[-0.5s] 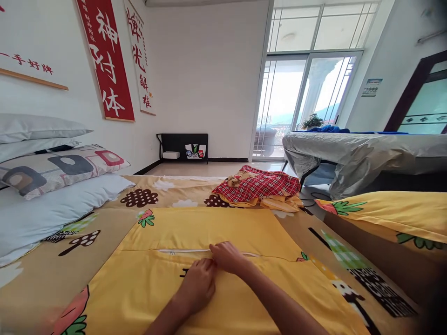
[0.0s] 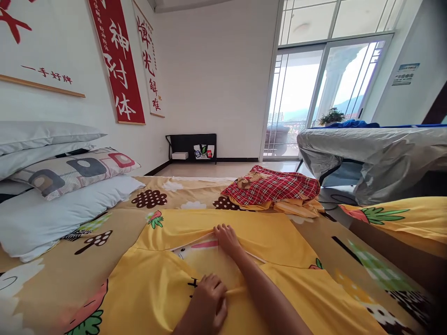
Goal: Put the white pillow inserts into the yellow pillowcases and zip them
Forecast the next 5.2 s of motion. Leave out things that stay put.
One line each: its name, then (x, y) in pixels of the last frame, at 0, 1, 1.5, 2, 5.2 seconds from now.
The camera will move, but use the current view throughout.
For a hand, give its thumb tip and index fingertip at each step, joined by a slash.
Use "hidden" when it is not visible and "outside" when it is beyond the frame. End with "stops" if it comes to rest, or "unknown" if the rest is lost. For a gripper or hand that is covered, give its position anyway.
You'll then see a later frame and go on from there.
yellow pillowcase with carrot print: (213, 270) (213, 257) (205, 252) (205, 244) (216, 244)
white pillow insert: (63, 212) (63, 212) (63, 212) (66, 209) (67, 233)
left hand: (222, 301)/(226, 300) (225, 292)/(222, 294) (57, 245)/(44, 243) (45, 243)/(41, 251) unknown

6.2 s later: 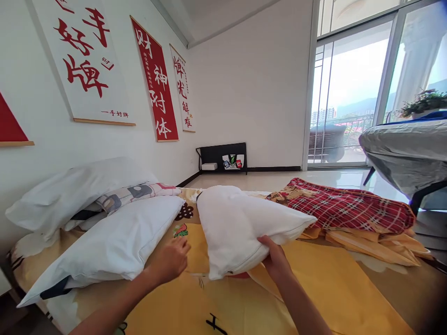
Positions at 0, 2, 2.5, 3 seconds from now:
white pillow insert with dark side band: (244, 228) (367, 200) (431, 176) (349, 327)

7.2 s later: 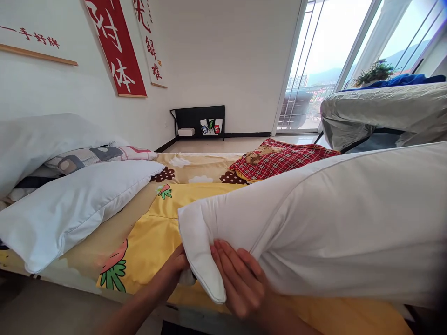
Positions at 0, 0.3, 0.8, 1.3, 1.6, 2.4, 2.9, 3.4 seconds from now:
white pillow insert with dark side band: (328, 228) (321, 225) (320, 221) (320, 221) (317, 214) (324, 222) (339, 232) (327, 233)
left hand: (195, 260)/(206, 241) (188, 252)/(208, 238) (202, 245)/(198, 248) (201, 247)/(196, 243) (212, 236)/(208, 231) (225, 225)/(206, 177) (254, 235)/(239, 193) (243, 233)/(232, 206)
right hand: (227, 279)/(211, 252) (218, 281)/(206, 251) (194, 279)/(202, 246) (207, 260)/(200, 245) (218, 243)/(208, 239) (249, 194)/(245, 192) (269, 214)/(253, 199) (252, 213)/(241, 206)

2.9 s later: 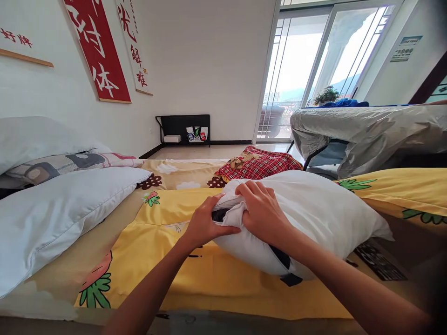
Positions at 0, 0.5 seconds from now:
left hand: (239, 230)/(225, 194) (229, 230)/(220, 207)
right hand: (250, 210)/(237, 198) (236, 211)/(228, 206)

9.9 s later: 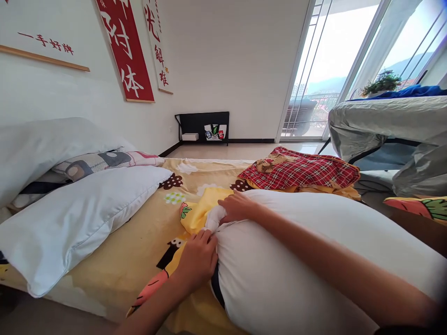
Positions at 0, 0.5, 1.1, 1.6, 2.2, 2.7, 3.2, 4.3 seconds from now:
yellow pillowcase with carrot print: (192, 251) (190, 257) (192, 252) (189, 262) (202, 284) (217, 289) (223, 283) (226, 289)
white pillow insert with dark side band: (321, 261) (324, 261) (341, 270) (350, 279) (342, 258) (346, 255) (347, 246) (367, 256)
left hand: (212, 249)/(214, 252) (211, 216)/(212, 214) (222, 207)/(223, 203) (215, 223)/(217, 220) (202, 223)/(206, 219) (209, 237)/(217, 226) (203, 237)/(208, 238) (239, 272)/(235, 274)
right hand: (221, 221)/(223, 207) (226, 223)/(228, 224) (226, 214)/(226, 213) (217, 291)/(217, 262) (233, 269)/(221, 253) (224, 266)/(227, 268) (231, 243)/(225, 242) (248, 264)/(232, 252)

